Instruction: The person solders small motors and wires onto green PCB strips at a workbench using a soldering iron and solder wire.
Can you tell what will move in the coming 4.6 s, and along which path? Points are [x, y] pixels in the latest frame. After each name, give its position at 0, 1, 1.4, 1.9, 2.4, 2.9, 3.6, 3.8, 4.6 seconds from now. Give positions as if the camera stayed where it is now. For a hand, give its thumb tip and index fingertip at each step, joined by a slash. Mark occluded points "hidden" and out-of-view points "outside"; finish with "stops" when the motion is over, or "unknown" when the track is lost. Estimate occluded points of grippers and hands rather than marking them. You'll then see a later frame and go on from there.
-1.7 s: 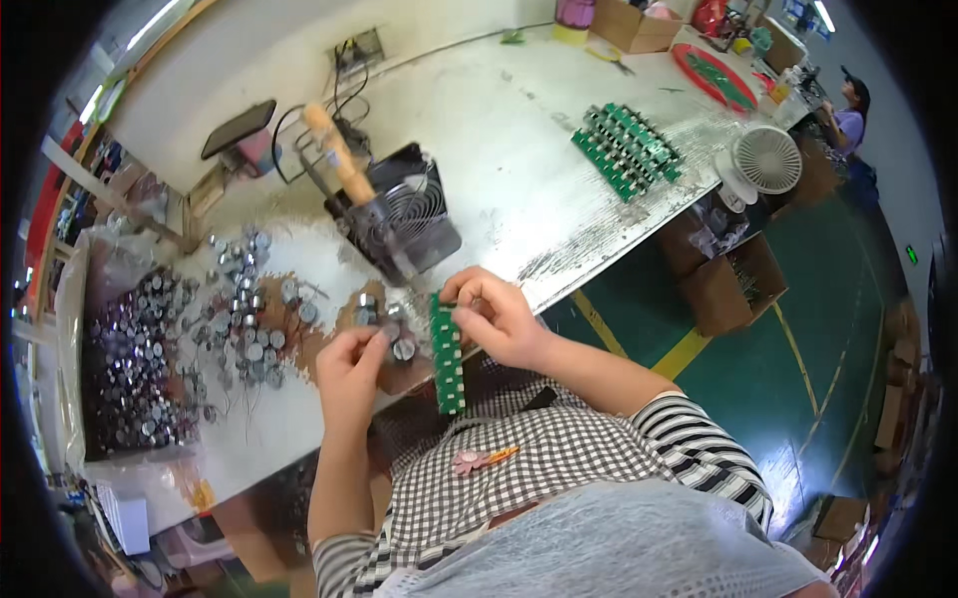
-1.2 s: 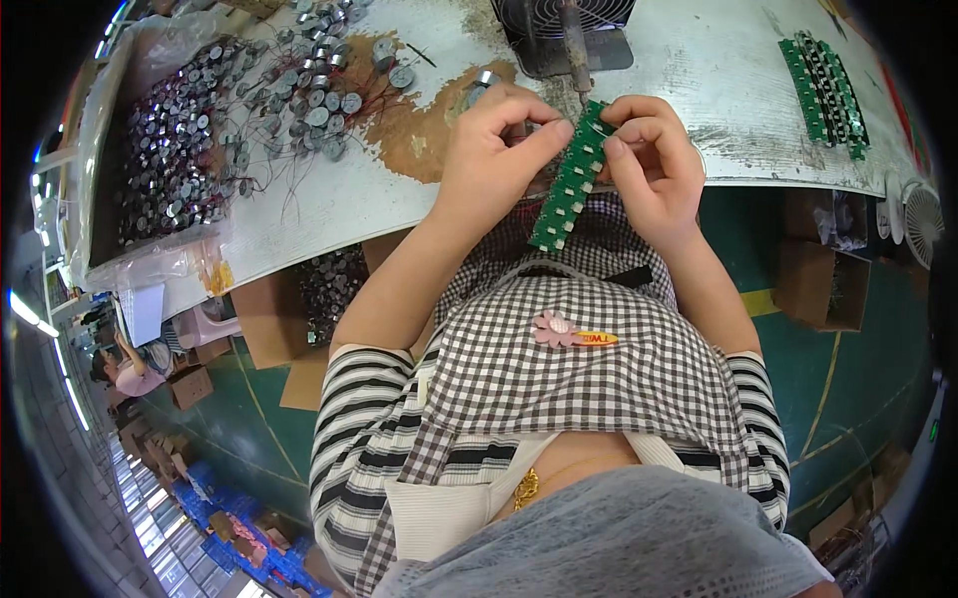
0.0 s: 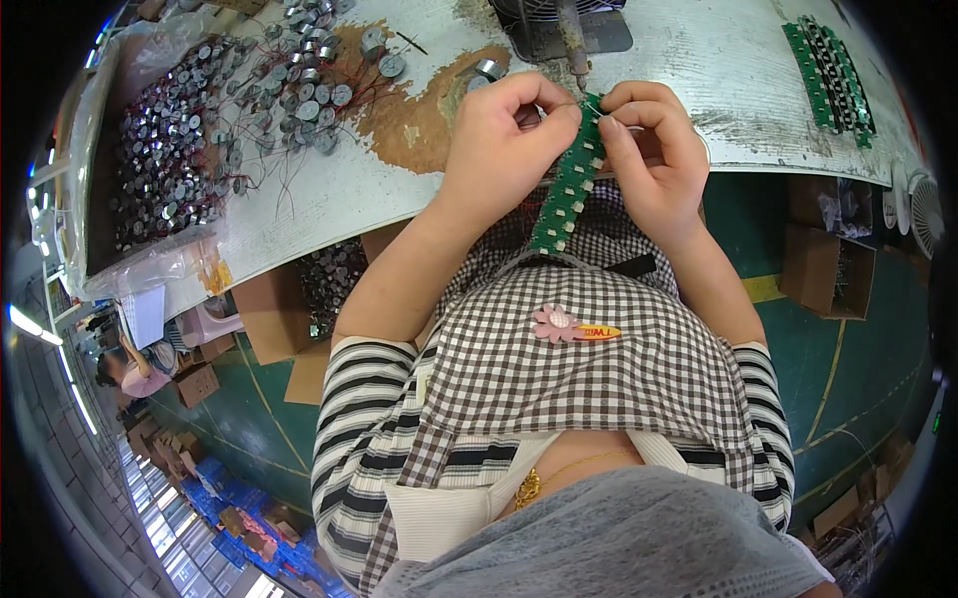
green PCB strip: [570, 176] [589, 171] [466, 151] [445, 177] [416, 165] [399, 148] [406, 139] [392, 138] [416, 179]
left hand: [575, 113]/[569, 114] [506, 177]/[533, 146] [398, 150]/[401, 138] [396, 165]/[416, 158] [386, 148]/[408, 137] [391, 143]/[409, 136] [389, 144]/[416, 141] [394, 154]/[408, 130] [426, 201]/[438, 195]
right hand: [606, 123]/[615, 119] [622, 103]/[623, 99] [600, 176]/[597, 153] [432, 179]/[447, 177] [428, 158]/[432, 147] [426, 156]/[432, 146] [439, 155]/[446, 148] [441, 151]/[449, 161] [435, 201]/[442, 196]

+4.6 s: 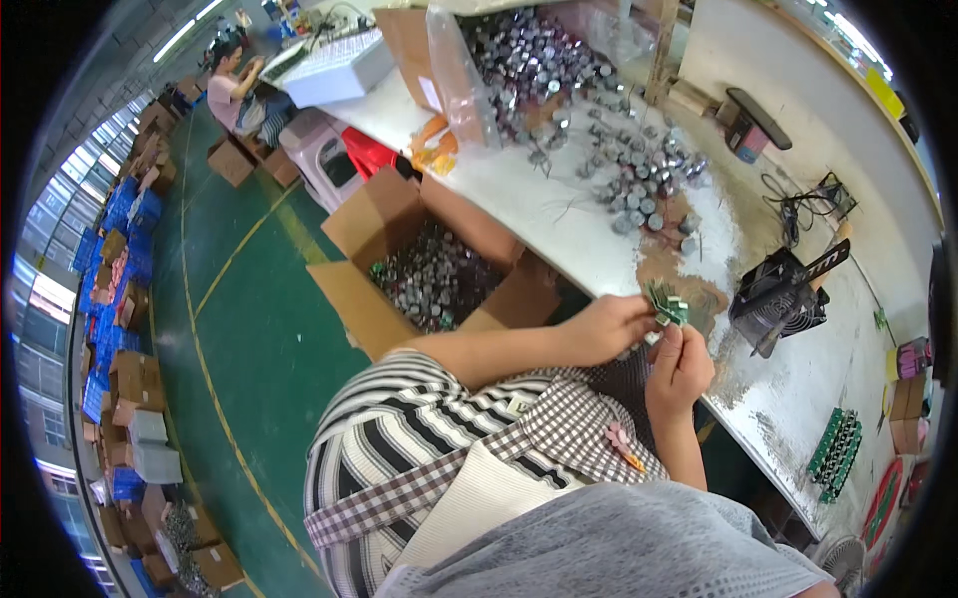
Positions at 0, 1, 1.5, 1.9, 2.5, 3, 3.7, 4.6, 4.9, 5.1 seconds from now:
green PCB strip: hidden hidden hidden [809, 431] [742, 402] [739, 381] [756, 378] [773, 369] stops
left hand: [651, 320]/[651, 324] [441, 212]/[427, 204] [681, 369]/[694, 358] [724, 433]/[722, 434] [727, 418]/[719, 428] [715, 411]/[712, 395] [666, 219]/[674, 198] [698, 215]/[697, 205] [705, 186]/[701, 181] [687, 214]/[675, 205]
right hand: [674, 328]/[670, 328] [760, 395]/[774, 391] [804, 472]/[812, 467] [803, 442]/[810, 433] [735, 426]/[739, 422] [708, 411]/[718, 401] [745, 388]/[745, 389] [759, 387]/[760, 391] stops

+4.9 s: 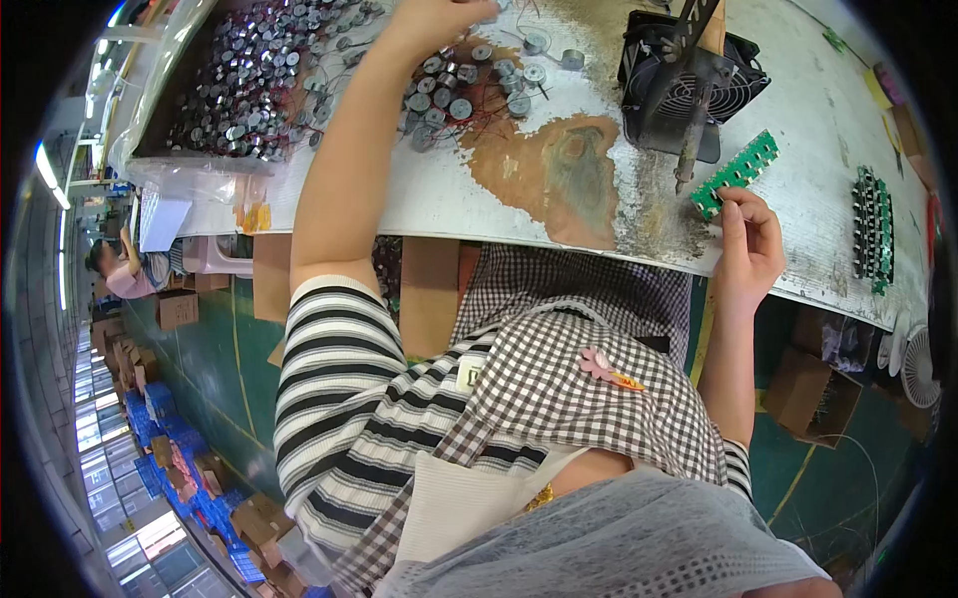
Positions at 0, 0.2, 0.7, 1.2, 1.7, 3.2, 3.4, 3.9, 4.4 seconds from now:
green PCB strip: [735, 175] [735, 174] [741, 175] [726, 181] [724, 177] [719, 172] [716, 171] [716, 174] [708, 195]
small round motor with wires: hidden hidden hidden [569, 265] [589, 270] [591, 250] [592, 246] [604, 185] [615, 120]
left hand: [491, 14]/[486, 12] [486, 64]/[470, 64] [500, 87]/[492, 69] [616, 201]/[618, 200] [657, 196]/[650, 196] [663, 204]/[655, 198] [663, 204]/[655, 198] [658, 205]/[651, 199] [525, 95]/[520, 74]
right hand: [729, 206]/[733, 211] [729, 204]/[733, 209] [723, 208]/[728, 213] [695, 232]/[703, 232] [693, 227]/[704, 233] [690, 223]/[703, 227] [689, 220]/[702, 224] [686, 225]/[699, 228] [711, 220]/[711, 220]

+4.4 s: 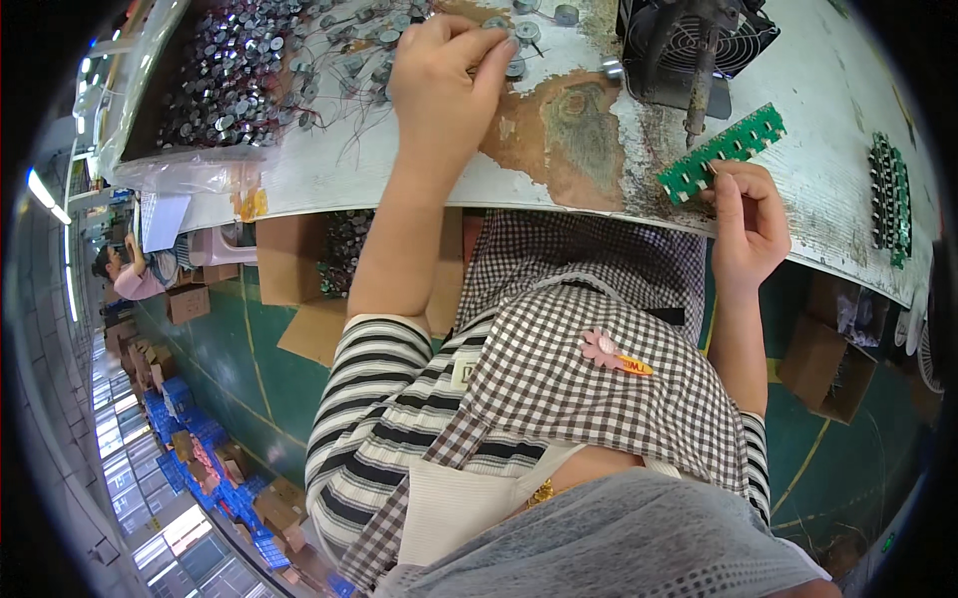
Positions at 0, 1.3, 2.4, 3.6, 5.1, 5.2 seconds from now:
green PCB strip: [721, 152] [722, 142] [717, 137] [714, 129] [720, 156] [721, 156]
thin solder wire: hidden [711, 178] [698, 157] [691, 155] hidden hidden
left hand: [517, 52]/[508, 30] [594, 109]/[595, 101] [670, 149]/[666, 148] [669, 153]/[661, 153] [516, 104]/[529, 73] [516, 104]/[527, 75]
right hand: [726, 179]/[726, 179] [714, 184]/[722, 186] [705, 170]/[718, 175] [699, 168]/[710, 171] [738, 165]/[738, 170] [738, 164]/[738, 170]

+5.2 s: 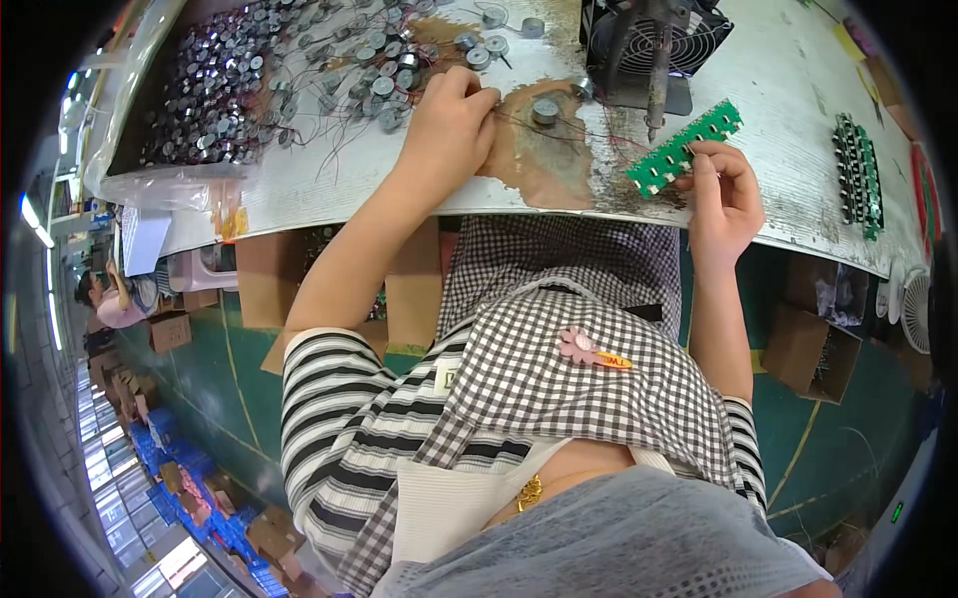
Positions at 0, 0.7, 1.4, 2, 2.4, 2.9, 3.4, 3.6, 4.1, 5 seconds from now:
green PCB strip: [684, 149] [666, 142] [670, 142] [667, 148] [667, 147] [667, 151] [654, 164] stops
left hand: [486, 115]/[496, 86] [588, 150]/[588, 151] [630, 152]/[626, 147] [633, 162]/[629, 158] [634, 161]/[629, 158] [634, 164]/[629, 161] [464, 47]/[451, 28] [435, 59]/[447, 43] [396, 7]/[405, 3] [626, 155]/[623, 148]
right hand: [700, 156]/[701, 161] [661, 172]/[669, 173] [665, 168]/[675, 168] [663, 175]/[673, 179] [661, 169]/[671, 171] [661, 174]/[671, 174] [692, 162]/[691, 163] [689, 161]/[687, 162] [689, 159]/[689, 162] [665, 171]/[673, 170]

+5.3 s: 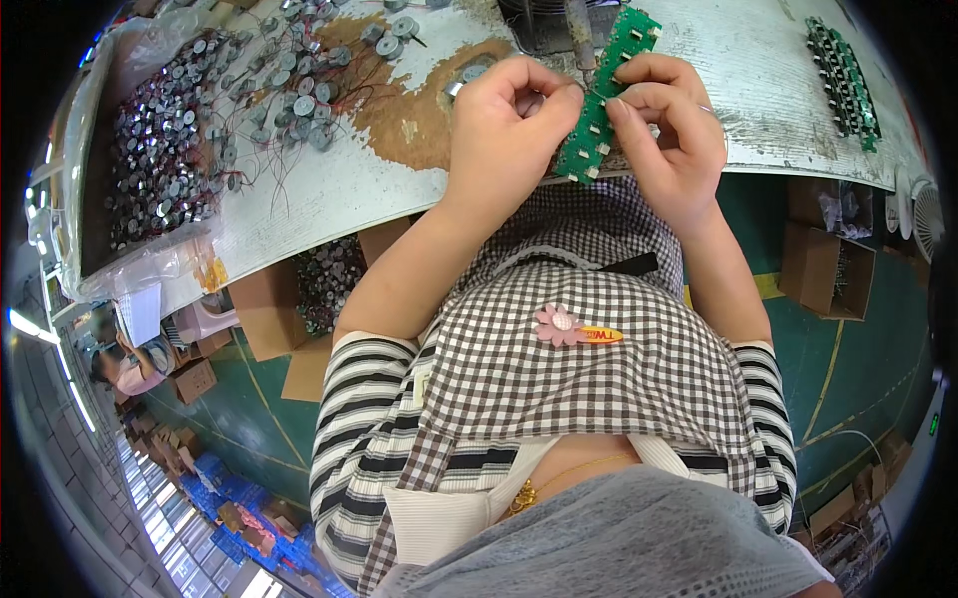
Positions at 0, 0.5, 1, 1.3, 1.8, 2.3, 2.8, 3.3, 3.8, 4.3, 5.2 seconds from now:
green PCB strip: [605, 96] [602, 106] [603, 100] [602, 109] [603, 100] [612, 119] [593, 124] [593, 127] [595, 126] [595, 125] [588, 130]
thin solder wire: [600, 97] [605, 118] [602, 103] [608, 120] [598, 96] hidden hidden hidden hidden hidden [598, 118]
left hand: [578, 93]/[573, 94] [572, 105]/[564, 107] [575, 99]/[566, 100] [575, 108]/[568, 104] [579, 99]/[572, 97] [587, 112]/[577, 109] [412, 17]/[407, 12] outside [432, 33]/[424, 28] [412, 28]/[408, 16] [556, 127]/[552, 129]
right hand: [614, 106]/[624, 101] [615, 123]/[627, 118] [614, 110]/[622, 105] [617, 123]/[628, 119] [610, 105]/[620, 99] [636, 102]/[644, 98] [634, 93]/[635, 93] [631, 92]/[634, 94] [625, 94]/[632, 95] [627, 92]/[636, 96] [613, 123]/[623, 120]

